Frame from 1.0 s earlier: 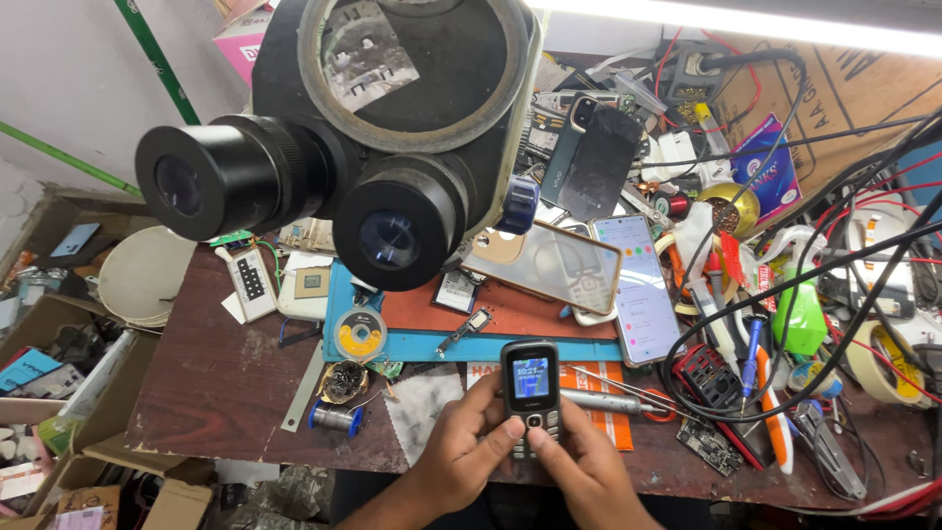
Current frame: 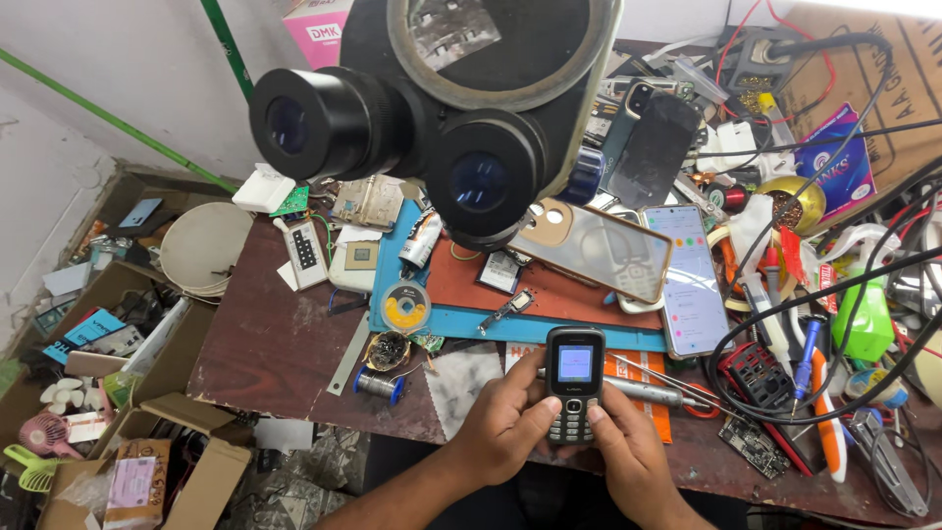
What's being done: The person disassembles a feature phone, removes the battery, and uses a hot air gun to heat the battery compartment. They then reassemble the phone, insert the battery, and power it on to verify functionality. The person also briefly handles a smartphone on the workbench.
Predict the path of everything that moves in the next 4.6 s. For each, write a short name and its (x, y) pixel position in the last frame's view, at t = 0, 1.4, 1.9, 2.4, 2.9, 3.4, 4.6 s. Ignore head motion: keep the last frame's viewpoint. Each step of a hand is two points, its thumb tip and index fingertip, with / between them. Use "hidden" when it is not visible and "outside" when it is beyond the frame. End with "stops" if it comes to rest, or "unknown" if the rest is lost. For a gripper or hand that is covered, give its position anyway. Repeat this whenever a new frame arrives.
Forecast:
black keypad feature phone: (574, 386) (575, 387) (538, 392) (540, 396) (526, 413) (270, 322) (272, 357)
left hand: (552, 402)/(565, 347) (554, 404)/(565, 349) (545, 399)/(561, 349) (547, 385)/(556, 372) (510, 388)/(543, 374) (311, 305)/(259, 278) (530, 385)/(541, 371)
right hand: (593, 411)/(568, 388) (587, 414)/(567, 391) (529, 463)/(547, 389) (533, 462)/(569, 392) (533, 458)/(560, 390) (522, 456)/(533, 408) (607, 314)/(617, 298)

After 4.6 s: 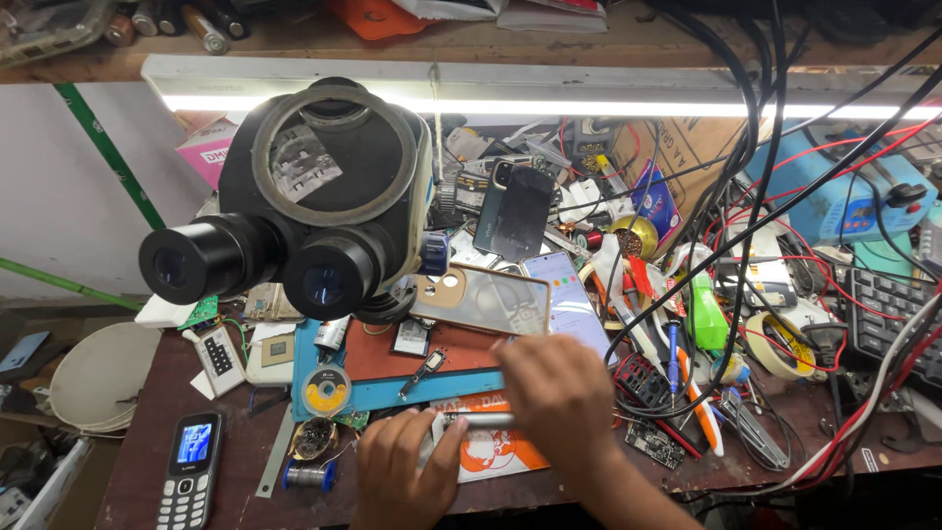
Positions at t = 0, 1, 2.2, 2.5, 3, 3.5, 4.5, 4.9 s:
smartphone with lit screen: (570, 306) (604, 277) (525, 415) stops
left hand: (457, 438)/(461, 421) (473, 444)/(466, 416) (509, 422)/(502, 358) (491, 404)/(502, 363) (471, 389)/(500, 368) (470, 387)/(500, 372) (454, 382)/(500, 365) (452, 386)/(496, 370)
right hand: (508, 356)/(512, 340) (577, 342)/(645, 271) (531, 457)/(543, 387) (531, 459)/(537, 394) (526, 462)/(530, 409) (527, 461)/(530, 407) (538, 463)/(529, 395) (527, 475)/(532, 395)

